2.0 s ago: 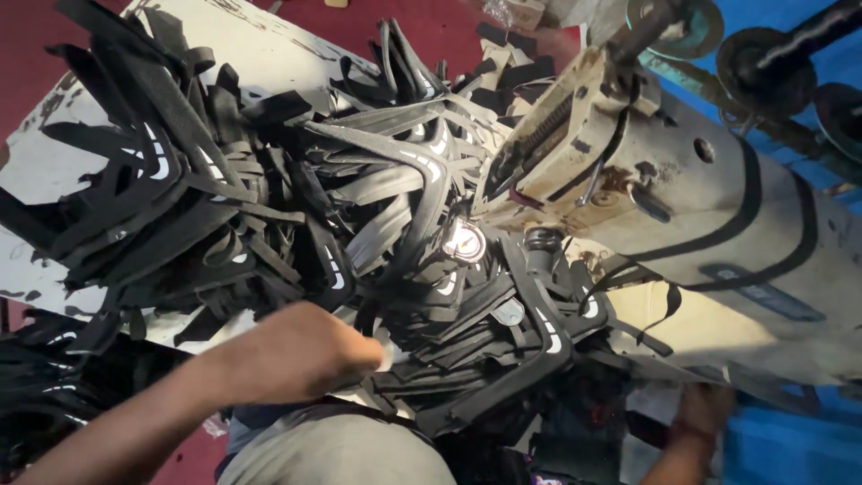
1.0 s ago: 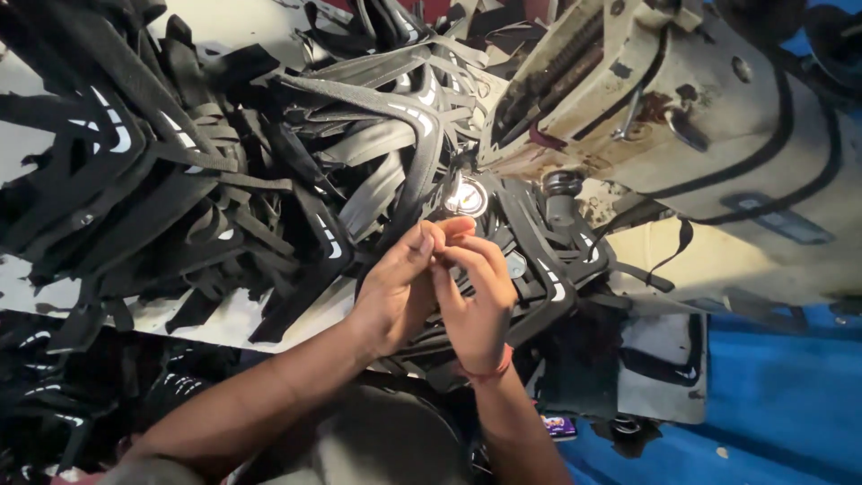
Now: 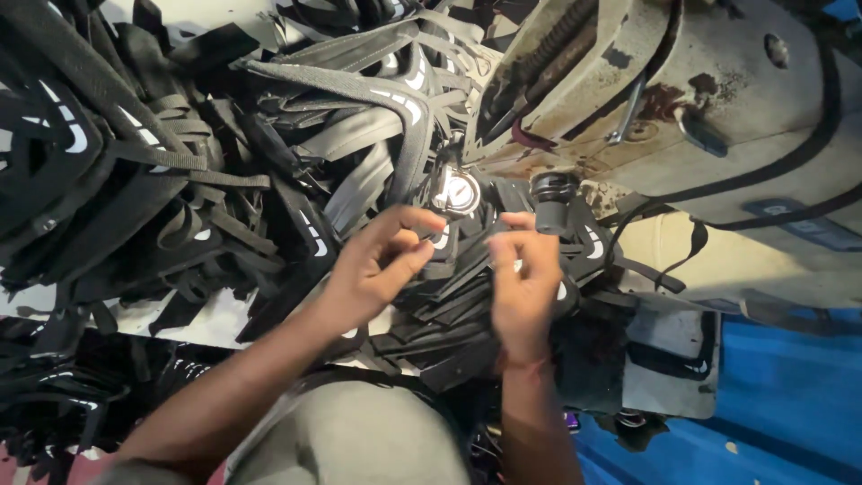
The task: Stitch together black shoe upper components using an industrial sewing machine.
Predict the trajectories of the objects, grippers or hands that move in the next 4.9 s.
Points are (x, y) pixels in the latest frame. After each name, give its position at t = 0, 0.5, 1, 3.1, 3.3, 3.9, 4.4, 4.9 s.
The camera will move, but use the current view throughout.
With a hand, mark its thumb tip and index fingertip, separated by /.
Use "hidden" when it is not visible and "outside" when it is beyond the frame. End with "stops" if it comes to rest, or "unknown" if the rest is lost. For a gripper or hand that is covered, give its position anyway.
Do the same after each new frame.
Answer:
small silver bobbin cover plate: (513, 262) (513, 262) (513, 262) (513, 262) (513, 262) (514, 262) (515, 262) (511, 198)
black V-shaped shoe upper with white marks: (366, 336) (366, 336) (366, 336) (366, 336) (366, 336) (366, 336) (366, 336) (385, 329)
left hand: (426, 250)/(434, 231) (451, 210)/(419, 221) (450, 207)/(407, 221) (430, 235)/(423, 236) (434, 241)/(432, 239) (428, 282)/(455, 255) (413, 276)/(404, 276) (384, 328)/(373, 326)
right hand: (496, 238)/(494, 248) (470, 222)/(479, 217) (437, 302)/(446, 316) unknown

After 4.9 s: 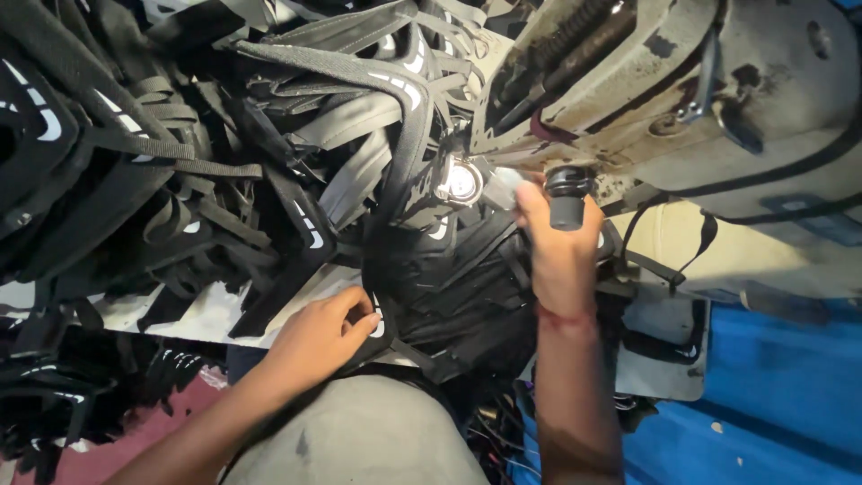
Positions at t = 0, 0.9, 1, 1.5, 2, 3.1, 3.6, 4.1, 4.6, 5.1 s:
small silver bobbin cover plate: (505, 186) (459, 180) (466, 178) stops
black V-shaped shoe upper with white marks: (376, 323) (356, 316) (347, 299) (417, 166) (416, 194) (440, 156) (445, 175) (431, 177) (433, 153) (421, 169)
left hand: (375, 319)/(363, 317) (367, 344)/(355, 333) (365, 329)/(362, 312) (415, 149)/(425, 104) (406, 181)/(412, 143) (438, 142)/(444, 89) (414, 180)/(447, 92) (411, 187)/(425, 165) (415, 172)/(429, 165) (413, 191)/(420, 186)
right hand: (531, 192)/(531, 188) (467, 198)/(466, 173) (427, 265)/(414, 239) (529, 238)/(523, 247) (541, 225)/(520, 241) (472, 185)/(473, 166) (477, 193)/(477, 182) (481, 184)/(484, 179) (488, 171)/(490, 165) (498, 211)/(508, 195)

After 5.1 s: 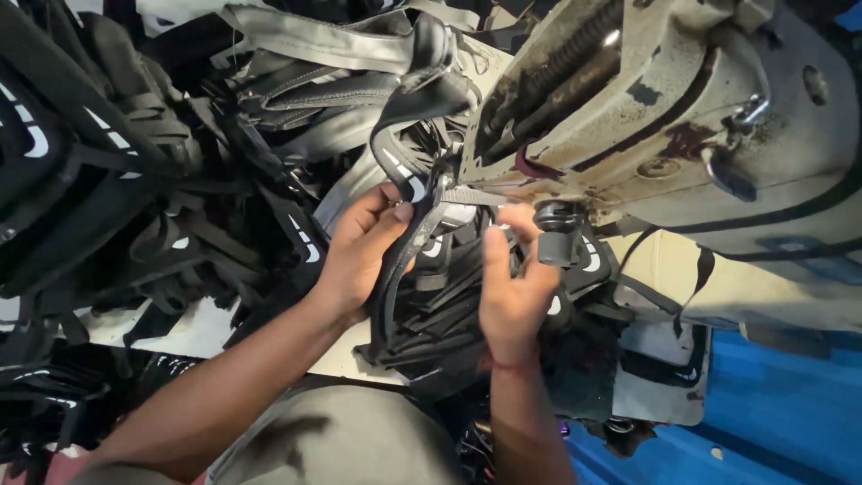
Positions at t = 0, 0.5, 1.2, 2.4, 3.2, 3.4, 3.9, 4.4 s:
black V-shaped shoe upper with white marks: (416, 189) (418, 181) (424, 162) (411, 184) (431, 97) (451, 83) (456, 54) (456, 54)
black V-shaped shoe upper with white marks: (555, 306) (555, 306) (555, 306) (555, 306) (555, 306) (555, 306) (520, 324) (403, 343)
left hand: (409, 209)/(416, 204) (417, 202)/(412, 193) (421, 194)/(415, 178) (419, 209)/(409, 197) (415, 222)/(416, 188) (417, 189)/(428, 154) (436, 308)/(438, 296) (409, 242)/(406, 196)
right hand: (494, 231)/(505, 215) (458, 293)/(463, 282) (704, 309)/(743, 314) (427, 252)/(439, 209) (444, 248)/(442, 211) (425, 261)/(433, 213) (525, 263)/(537, 232) (434, 289)/(451, 239)

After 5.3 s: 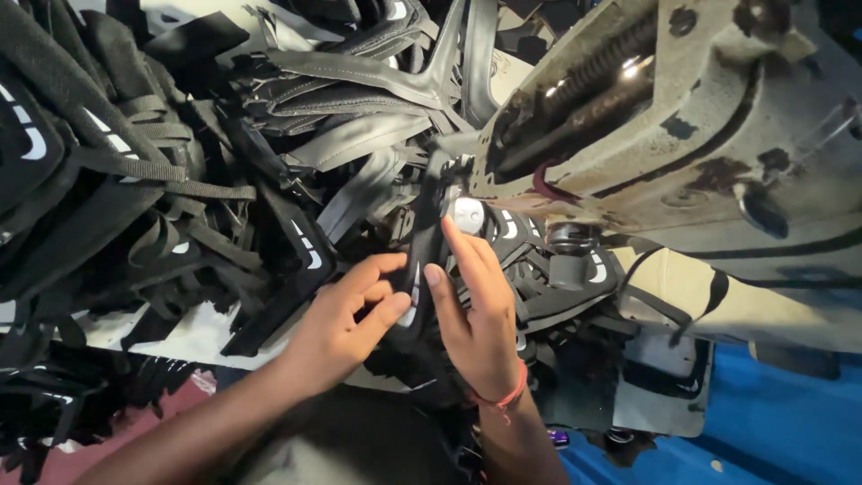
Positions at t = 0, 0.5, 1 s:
black V-shaped shoe upper with white marks: (411, 309) (425, 238) (424, 195)
left hand: (401, 294)/(396, 263) (414, 246)/(430, 192) (416, 208)/(433, 191)

